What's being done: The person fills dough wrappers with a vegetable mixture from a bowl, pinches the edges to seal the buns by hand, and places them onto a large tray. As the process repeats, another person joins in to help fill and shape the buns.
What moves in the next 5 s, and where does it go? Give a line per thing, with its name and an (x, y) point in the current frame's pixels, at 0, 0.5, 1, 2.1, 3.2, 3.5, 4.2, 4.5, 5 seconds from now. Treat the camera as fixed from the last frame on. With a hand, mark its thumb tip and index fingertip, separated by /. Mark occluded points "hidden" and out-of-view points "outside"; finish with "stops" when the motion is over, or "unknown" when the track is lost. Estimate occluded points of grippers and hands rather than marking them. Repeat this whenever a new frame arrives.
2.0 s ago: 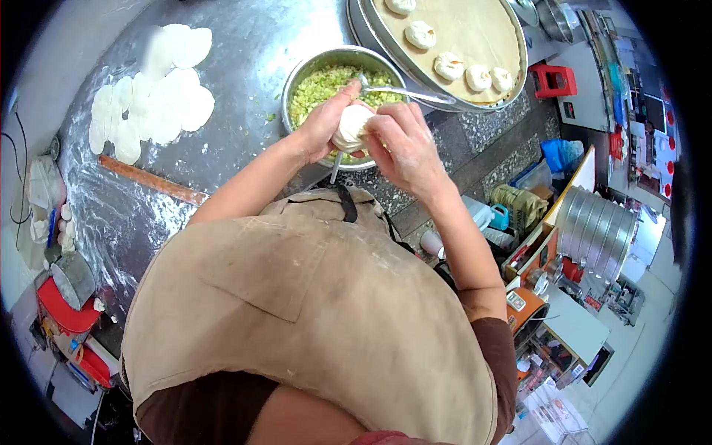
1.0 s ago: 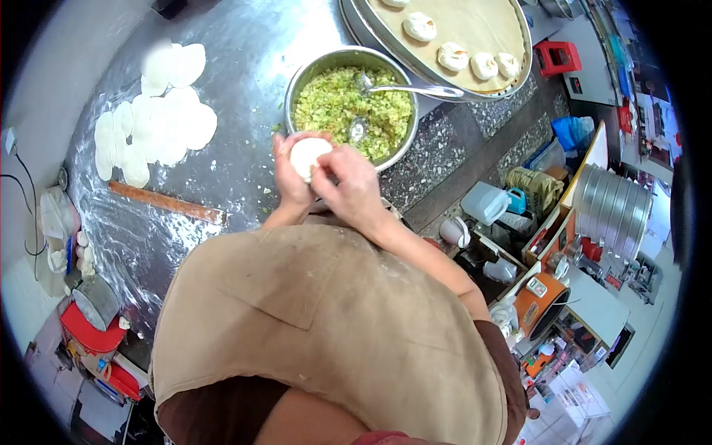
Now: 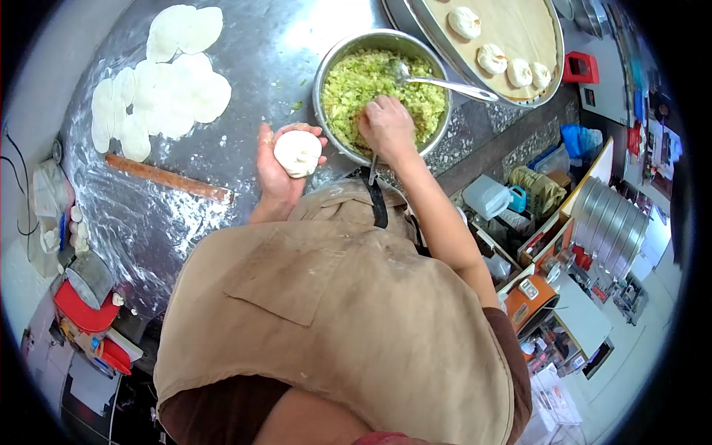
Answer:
pleated white bun: (297, 152) (358, 111) (432, 107) (549, 61) stops
overlapping flat dough wrappers: (199, 93) (199, 93) (199, 93) (199, 93) (199, 93) (191, 99) (261, 27) (296, 32) (296, 32)
small bunch of flat dough wrappers: (108, 99) (108, 99) (108, 99) (108, 99) (115, 109) (113, 109) (119, 93) (224, 37) (232, 49)
left hand: (259, 127)/(304, 127) (316, 78)/(371, 84) (419, 58)/(468, 69) (391, 133)/(395, 98) (104, 109)/(99, 109) (104, 107)/(99, 109) (108, 94)/(108, 83) (188, 44)/(185, 31) (144, 105)/(125, 109)
right hand: (365, 116)/(370, 115) (380, 128)/(385, 121) (453, 144)/(485, 89) (556, 59)/(565, 54) (379, 166)/(373, 139) (193, 131)/(174, 109) (242, 43)/(253, 17) (275, 20)/outside (425, 149)/(442, 136)

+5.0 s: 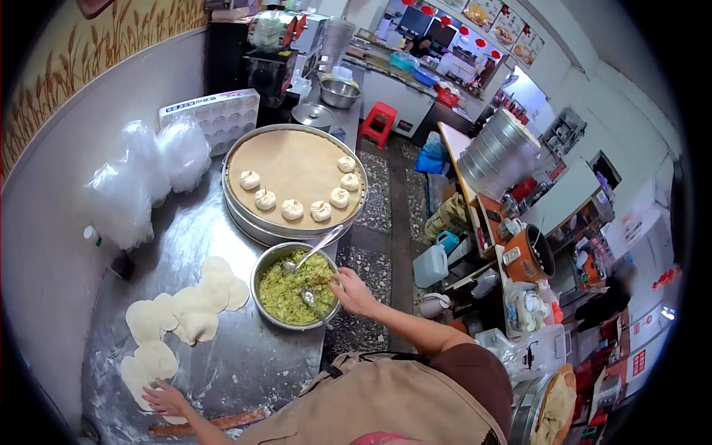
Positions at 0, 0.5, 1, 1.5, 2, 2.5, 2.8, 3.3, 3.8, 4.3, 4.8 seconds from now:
round dough wrapper / bun: (172, 409) (207, 370) (211, 374) (211, 349) (293, 325) (288, 329) (302, 310) (305, 299) (281, 326) (295, 313) (300, 314)
small metal spoon: (315, 308) (310, 304) (314, 279) (326, 280) (324, 297) (325, 297) (334, 282) (314, 295) (313, 301) (335, 283) (311, 297)
left hand: (157, 383)/(142, 389) (203, 372)/(181, 377) (197, 366)/(190, 367) (194, 389)/(186, 352) (258, 339)/(269, 312) (259, 334)/(264, 314) (269, 311)/(283, 292) (271, 300)/(288, 282) (244, 329)/(263, 309) (262, 313)/(278, 296) unknown
right hand: (331, 287)/(332, 273) (314, 333)/(309, 324) (319, 277)/(322, 278) (341, 284)/(339, 278) (337, 300)/(332, 295) (330, 291)/(326, 295) (339, 279)/(332, 277) (337, 304)/(331, 296) (324, 302)/(321, 299) (349, 278)/(341, 280) (337, 311)/(327, 303)

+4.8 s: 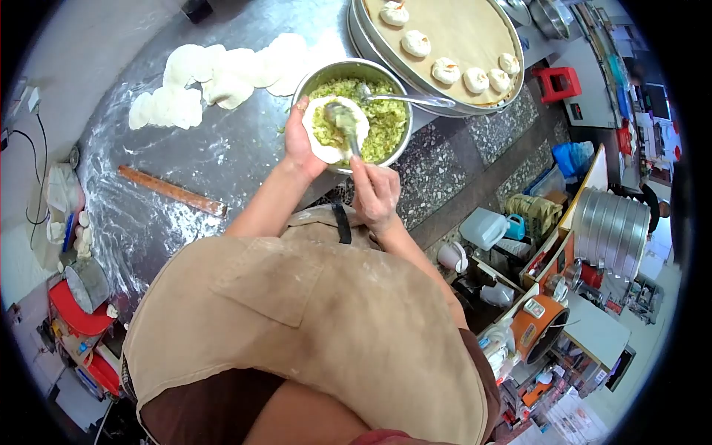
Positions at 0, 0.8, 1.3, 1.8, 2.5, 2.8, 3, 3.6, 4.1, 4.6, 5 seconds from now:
round dough wrapper / bun: (319, 143) (325, 151) (326, 149) (330, 147) (330, 149) (329, 150) (340, 130) (338, 133) (342, 135) (346, 146) (345, 135)
right hand: (361, 176)/(356, 158) (356, 139)/(358, 139) (358, 138)/(359, 137) (362, 139)/(363, 138) (359, 142)/(361, 139) (357, 140)/(360, 136) (366, 137)/(367, 136) (362, 134)/(366, 129) (366, 140)/(372, 138) stops

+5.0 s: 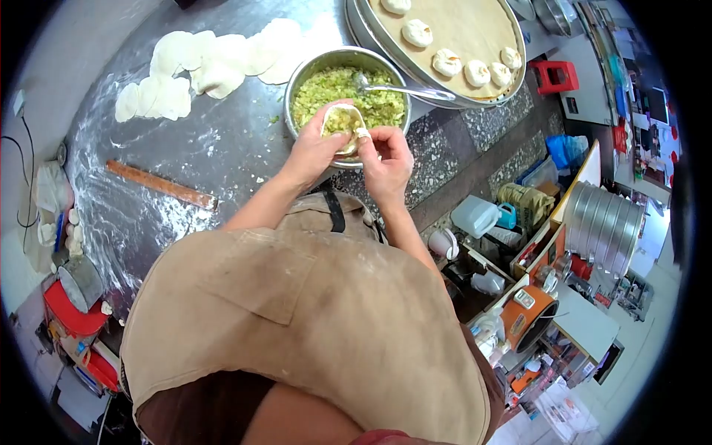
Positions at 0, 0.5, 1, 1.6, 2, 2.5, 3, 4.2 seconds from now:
left hand: (349, 135)/(348, 101) (340, 127)/(349, 112) (340, 123)/(351, 115) (330, 124)/(351, 108) (339, 123)/(347, 101) (342, 123)/(351, 110) (322, 113)/(350, 102) (334, 123)/(345, 110)
right hand: (361, 138)/(366, 137) (360, 137)/(367, 131) (359, 139)/(365, 135) (359, 145)/(364, 139) (351, 145)/(360, 139) (360, 144)/(365, 135) (366, 139)/(371, 136) (351, 135)/(353, 125)

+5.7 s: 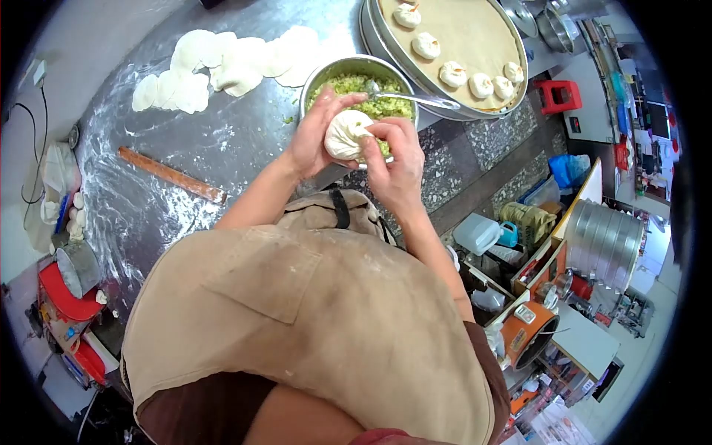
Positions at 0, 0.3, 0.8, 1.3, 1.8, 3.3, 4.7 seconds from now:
round dough wrapper / bun: (348, 135) (341, 147) (343, 171) (335, 195) (330, 147) (289, 163) (342, 117)
left hand: (334, 92)/(368, 111) (325, 102)/(361, 124) (353, 121)/(371, 151) (373, 165)/(375, 187) (303, 109)/(343, 125) (278, 127)/(301, 144) (320, 84)/(359, 90)
right hand: (364, 144)/(369, 133) (364, 154)/(368, 144) (360, 183)/(362, 175) (353, 198)/(348, 191) (336, 163)/(344, 160) (364, 115)/(365, 117) (370, 128)/(383, 104)

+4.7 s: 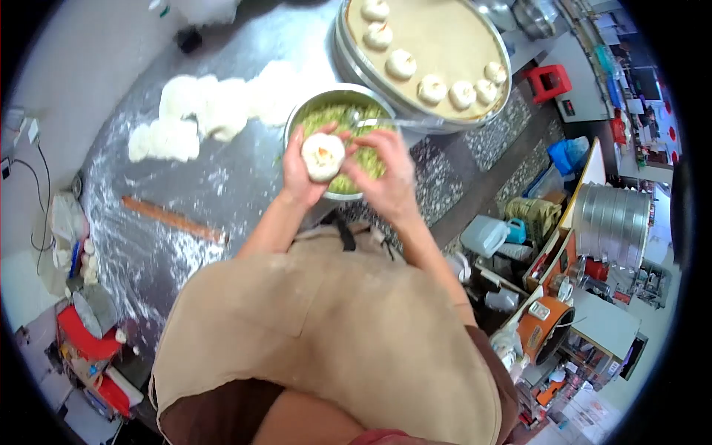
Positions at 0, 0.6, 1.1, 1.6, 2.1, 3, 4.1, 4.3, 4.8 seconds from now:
round dough wrapper / bun: (323, 156) outside stops
left hand: (296, 127)/(335, 126) (339, 168)/(347, 147) (252, 144)/(258, 127) (265, 137)/(271, 122) (273, 135)/(280, 119) (382, 81)/(384, 71) (382, 79)/(379, 74) (381, 78)/(379, 73) (374, 82)/(376, 73)
right hand: (347, 168)/(356, 143) (376, 4)/outside outside (370, 17)/(382, 4) (381, 25)/(393, 27) (406, 61)/(405, 70) (398, 82)/(404, 53) (401, 85)/(406, 56) (379, 47)/(375, 29)

